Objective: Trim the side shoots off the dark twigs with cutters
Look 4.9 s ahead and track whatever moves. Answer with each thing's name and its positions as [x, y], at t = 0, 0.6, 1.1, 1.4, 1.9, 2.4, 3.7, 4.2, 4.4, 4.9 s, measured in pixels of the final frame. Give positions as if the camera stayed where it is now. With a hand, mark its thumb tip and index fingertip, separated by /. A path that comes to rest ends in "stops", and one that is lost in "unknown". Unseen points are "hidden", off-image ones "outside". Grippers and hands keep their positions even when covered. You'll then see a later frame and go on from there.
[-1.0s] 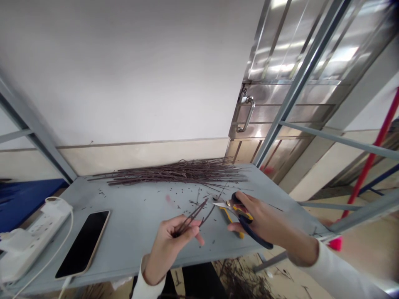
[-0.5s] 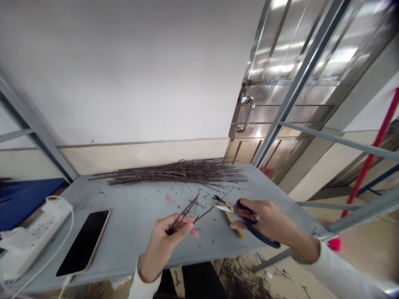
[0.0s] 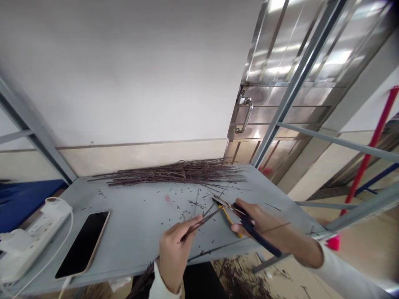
bunch of dark branching twigs: [186, 235] [183, 229] [183, 212] [178, 213] [174, 208] [177, 203] [179, 206] [184, 206] [183, 206] [181, 208]
dark-handled scissors: [243, 217] [242, 216] [227, 202] [231, 202] [243, 222] [223, 236] [218, 220] [227, 218] [228, 217] [230, 219]
left hand: [195, 226]/[202, 219] [194, 218]/[198, 219] [199, 209]/[199, 210] [194, 208]/[195, 209] [191, 202]/[190, 202] [191, 197]/[190, 196] [194, 206]/[193, 205] [204, 207]/[200, 205] stops
right hand: [229, 223]/[239, 219] [228, 223]/[249, 224] [218, 207]/[229, 202] [220, 206]/[237, 204] [240, 228]/[236, 228] [202, 233]/[203, 233] [208, 215]/[207, 227] [214, 220]/[222, 220] [215, 220]/[233, 224] [217, 225]/[231, 222]

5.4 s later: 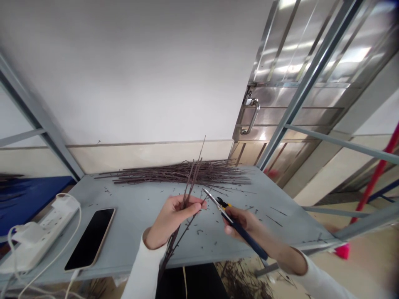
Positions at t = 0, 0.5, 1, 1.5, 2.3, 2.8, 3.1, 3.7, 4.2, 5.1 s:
bunch of dark branching twigs: [183, 208] [186, 210] [184, 212] [183, 212] [186, 213] [207, 221] [207, 222] [190, 212] [188, 213] [182, 206]
dark-handled scissors: [232, 221] [231, 224] [223, 220] [230, 223] [239, 226] [263, 238] hidden hidden hidden [271, 215]
left hand: [203, 204]/[204, 204] [208, 207]/[204, 206] [205, 207]/[201, 206] [204, 207]/[200, 206] [207, 208]/[202, 211] [209, 216]/[215, 216] [209, 218]/[215, 214] [211, 208]/[205, 210] [205, 211]/[200, 212] [196, 206]/[192, 205]

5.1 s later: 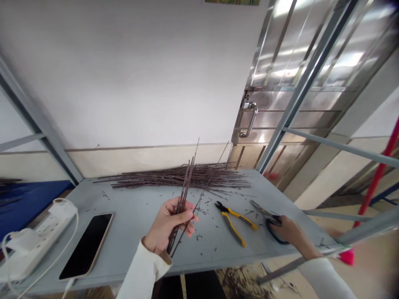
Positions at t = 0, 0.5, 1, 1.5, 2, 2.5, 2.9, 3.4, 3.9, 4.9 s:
bunch of dark branching twigs: [180, 212] [178, 211] [181, 210] [183, 211] [185, 211] [180, 213] [180, 214] [187, 210] [185, 213] [180, 220]
yellow-handled cutting pliers: [232, 218] [229, 213] hidden hidden hidden hidden hidden [204, 213] [208, 223] [216, 246]
left hand: [194, 211]/[190, 210] [195, 211]/[190, 210] [195, 207]/[193, 208] [199, 206]/[199, 206] [200, 209]/[199, 209] [200, 210]/[184, 214] [200, 209]/[185, 214] [198, 202]/[196, 202] [197, 208]/[198, 212] [199, 231]/[191, 233]
right hand: [269, 219]/[270, 222] [235, 232]/[237, 217] [240, 223]/[236, 224] [227, 235]/[223, 218] [223, 232]/[217, 214] [221, 237]/[216, 218] [220, 225]/[218, 207] [204, 226]/[205, 221] [208, 243]/[203, 232] [222, 277]/[208, 257]

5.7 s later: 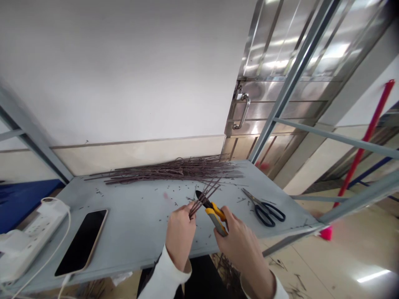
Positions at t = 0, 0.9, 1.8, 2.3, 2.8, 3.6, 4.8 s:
bunch of dark branching twigs: [191, 213] [177, 210] [177, 212] [175, 211] [168, 205] [176, 207] [179, 208]
yellow-handled cutting pliers: [213, 212] [210, 217] [218, 225] [211, 232] [300, 233] [228, 208] [228, 193]
left hand: [192, 213]/[199, 208] [199, 209]/[200, 218] [196, 217]/[195, 223] [197, 214]/[196, 225] [186, 196]/[187, 202] [183, 193]/[182, 192] [192, 197]/[189, 203]
right hand: [220, 230]/[220, 219] [210, 234]/[207, 218] [224, 245]/[218, 229] [229, 273]/[214, 255] [268, 224]/[274, 222] [217, 213]/[217, 207] [234, 205]/[224, 187]

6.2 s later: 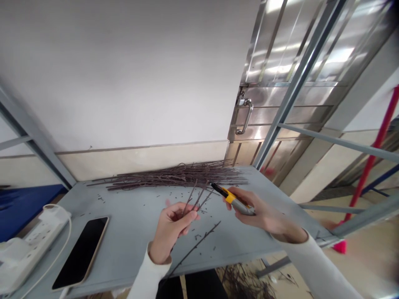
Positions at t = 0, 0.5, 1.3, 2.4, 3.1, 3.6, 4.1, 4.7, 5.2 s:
bunch of dark branching twigs: [181, 220] [182, 220] [180, 215] [170, 216] [174, 214] [173, 216] [175, 216] [183, 218] [182, 219]
yellow-handled cutting pliers: [231, 199] [223, 196] [221, 205] [228, 210] [222, 219] [283, 227] [338, 235] [225, 218] [226, 225]
left hand: [199, 211]/[194, 216] [196, 208]/[186, 215] [195, 205]/[197, 207] [191, 206]/[189, 210] [196, 206]/[195, 209] [191, 205]/[192, 208] [191, 203]/[196, 201] [190, 207]/[201, 201] [197, 205]/[205, 196]
right hand: [237, 214]/[226, 204] [227, 208]/[223, 198] [219, 224]/[217, 215] [228, 219]/[227, 209] [237, 254]/[224, 238] unknown

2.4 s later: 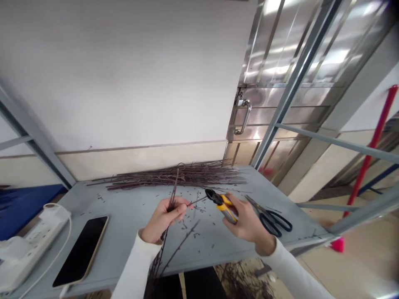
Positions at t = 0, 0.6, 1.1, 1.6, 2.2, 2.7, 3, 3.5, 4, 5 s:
bunch of dark branching twigs: [169, 213] [173, 212] [172, 213] [174, 214] [182, 216] [181, 216] [176, 226] [170, 239] [173, 237] [195, 214]
yellow-handled cutting pliers: [224, 205] [217, 213] [275, 220] [327, 228] [223, 216] [223, 221] stops
left hand: [190, 203]/[188, 208] [194, 203]/[193, 207] [190, 203]/[190, 206] [189, 200]/[194, 199] [188, 205]/[200, 199] [196, 202]/[204, 194] [193, 188]/[199, 181] [175, 194]/[182, 191] [187, 208]/[187, 205] [193, 225]/[198, 219]
right hand: [227, 217]/[225, 207] [234, 250]/[222, 235] unknown

